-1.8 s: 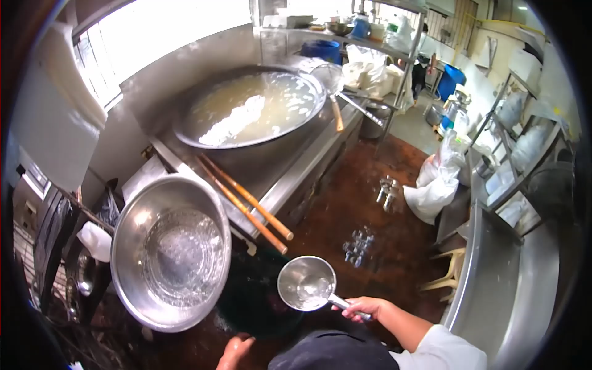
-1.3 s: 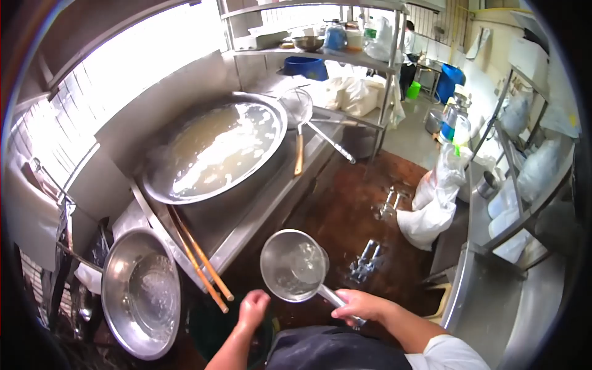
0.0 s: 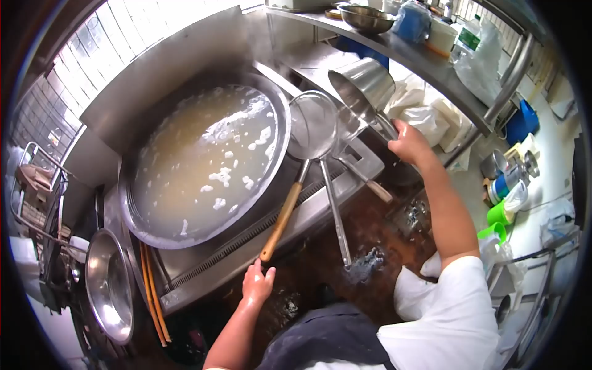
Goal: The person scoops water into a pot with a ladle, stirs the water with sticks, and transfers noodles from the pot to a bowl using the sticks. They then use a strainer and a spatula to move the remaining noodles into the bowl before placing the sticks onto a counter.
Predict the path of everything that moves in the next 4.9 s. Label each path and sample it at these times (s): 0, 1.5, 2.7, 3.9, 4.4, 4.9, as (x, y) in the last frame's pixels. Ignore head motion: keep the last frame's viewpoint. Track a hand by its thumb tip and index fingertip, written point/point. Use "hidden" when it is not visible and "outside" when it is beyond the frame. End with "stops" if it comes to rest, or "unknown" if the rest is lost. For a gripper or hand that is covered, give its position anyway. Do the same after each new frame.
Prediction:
steel dipper ladle: (363, 89) (188, 337) (111, 301) (317, 115) hidden hidden
left hand: (272, 268)/(256, 257) (206, 350)/(206, 352) (134, 334)/(135, 329) (242, 332)/(246, 339) (238, 339)/(242, 348) (240, 342)/(243, 348)
right hand: (395, 140)/(393, 123) (186, 364)/(189, 353) (139, 276)/(141, 279) (401, 148)/(390, 148) (416, 63)/(415, 65) (399, 67)/(398, 66)

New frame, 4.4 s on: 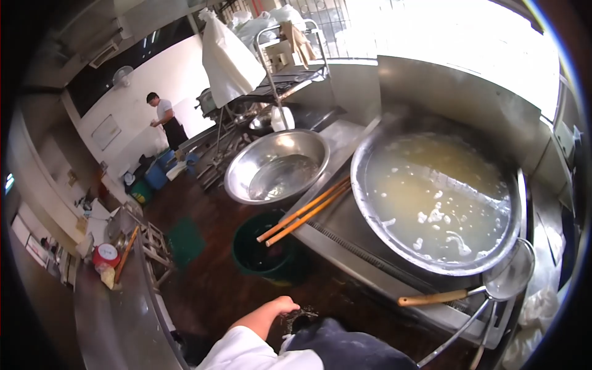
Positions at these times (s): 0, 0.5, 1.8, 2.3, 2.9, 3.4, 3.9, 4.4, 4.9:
left hand: (300, 306)/(291, 311) (299, 309)/(292, 312) (154, 252)/(145, 255) (134, 225)/(132, 230) (227, 295)/(223, 298) (154, 201)/(142, 197) (124, 182)/(122, 187) (123, 177)/(119, 183) (130, 174)/(117, 170)

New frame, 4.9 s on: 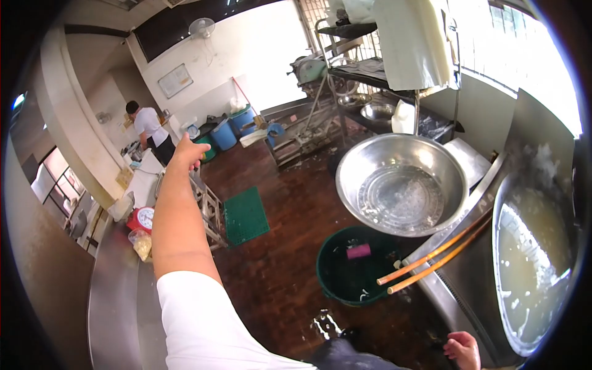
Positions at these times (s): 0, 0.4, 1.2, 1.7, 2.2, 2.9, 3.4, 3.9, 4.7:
long wooden stick: (435, 253) (435, 253) (435, 253) (435, 253) (447, 251) (487, 222) (510, 214) (532, 233) (514, 263)
long wooden stick: (444, 260) (444, 260) (444, 260) (444, 260) (463, 268) hidden (537, 299) hidden (525, 339)
batch of yellow noodles: hidden hidden hidden hidden hidden hidden (540, 254) (561, 266) (546, 272)
left hand: (208, 146)/(185, 134) (305, 261)/(303, 252) (318, 299)/(314, 288) (370, 232)/(362, 220) (410, 287)/(408, 287) (423, 259)/(421, 258) (462, 223)/(461, 222) (531, 233)/(530, 230) (512, 262)/(511, 258)
right hand: (452, 340)/(450, 335) (448, 342)/(446, 338) (438, 335)/(438, 330) (411, 289)/(404, 298) (442, 304)/(431, 305) unknown

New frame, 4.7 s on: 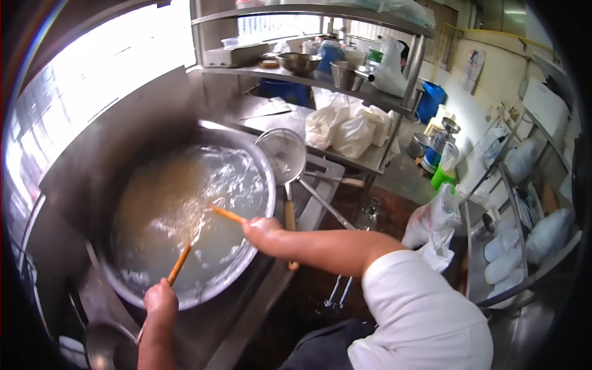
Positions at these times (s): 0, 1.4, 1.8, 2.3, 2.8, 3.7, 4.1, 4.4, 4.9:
long wooden stick: (169, 282) (135, 238) (174, 249) (184, 357) outside (115, 342) (158, 330) (168, 315) (167, 335)
long wooden stick: (252, 226) (241, 144) (220, 161) (235, 224) (260, 253) (254, 211) (225, 243) (215, 243) (187, 273)
batch of yellow noodles: (180, 217) (175, 211) (171, 205) (156, 234) (159, 275) (163, 230) (175, 232) (168, 242) (148, 265)
left hand: (168, 288)/(164, 287) (137, 228)/(138, 233) (176, 253)/(175, 251) (185, 367)/(186, 365) outside (118, 344)/(119, 347) (165, 331)/(165, 336) (177, 320)/(179, 324) (173, 341)/(178, 344)
right hand: (244, 220)/(249, 226) (291, 129)/(285, 126) (231, 152)/(235, 152) (259, 221)/(261, 222) (274, 249)/(279, 253) (257, 210)/(272, 203) (238, 240)/(253, 244) (239, 242)/(252, 249) (221, 264)/(235, 269)

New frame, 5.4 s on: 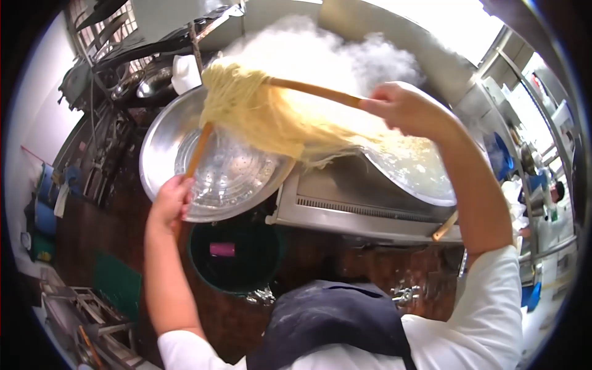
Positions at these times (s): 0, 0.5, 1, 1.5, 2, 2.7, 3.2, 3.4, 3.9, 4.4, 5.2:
long wooden stick: (195, 160) (125, 221) (271, 93) (343, 119) (355, 159) (145, 231) (151, 126) (275, 73) (350, 112) (349, 160) (190, 186)
long wooden stick: (342, 98) (345, 167) (482, 202) (434, 183) (418, 178) (297, 137) (459, 171) (497, 208) (449, 194) (435, 189) (298, 138)
batch of yellow noodles: (278, 116) (252, 148) (320, 122) (338, 119) (334, 128) (250, 147) (286, 133) (317, 127) (326, 124) (318, 129) (268, 124)
left hand: (194, 182)/(195, 185) (100, 275)/(97, 266) (258, 102)/(254, 99) (358, 128)/(352, 124) (353, 168)/(349, 173) (146, 239)/(145, 238) (116, 168)/(119, 164) (262, 79)/(254, 78) (364, 127)/(358, 121) (349, 163)/(345, 169) (184, 207)/(190, 208)
right hand: (365, 106)/(375, 115) (370, 175)/(375, 172) (496, 220)/(494, 222) (429, 175)/(427, 179) (428, 191)/(422, 189) (291, 137)/(300, 138) (483, 187)/(479, 187) (507, 215)/(505, 216) (442, 188)/(442, 191) (438, 188)/(434, 192) (295, 137)/(294, 136)

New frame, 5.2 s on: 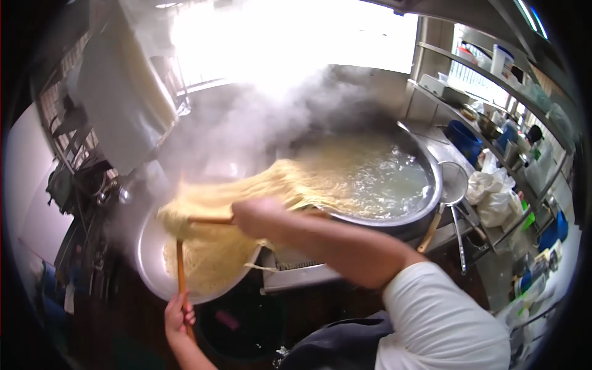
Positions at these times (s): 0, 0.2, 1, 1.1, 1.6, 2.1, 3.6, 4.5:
long wooden stick: (181, 276) (172, 299) (264, 153) (270, 152) (299, 204) (281, 216) (254, 167) (252, 200)
long wooden stick: (245, 221) (246, 245) (447, 207) (432, 208) (379, 207) (355, 186) (425, 206) (371, 156)
batch of yellow noodles: (231, 211) (252, 215) (295, 190) (299, 184) (285, 191) (266, 201) (277, 200) (265, 205)
left hand: (180, 293)/(186, 293) (159, 324)/(161, 326) (258, 158)/(254, 161) (273, 154)/(269, 155) (297, 208)/(292, 209) (277, 234)/(281, 234) (261, 167)/(255, 167) (240, 230)/(244, 232)
right hand: (242, 222)/(243, 220) (239, 249)/(239, 247) (460, 207)/(457, 206) (441, 208)/(439, 211) (379, 203)/(377, 205) (365, 189)/(362, 190) (436, 205)/(435, 207) (369, 156)/(369, 158)

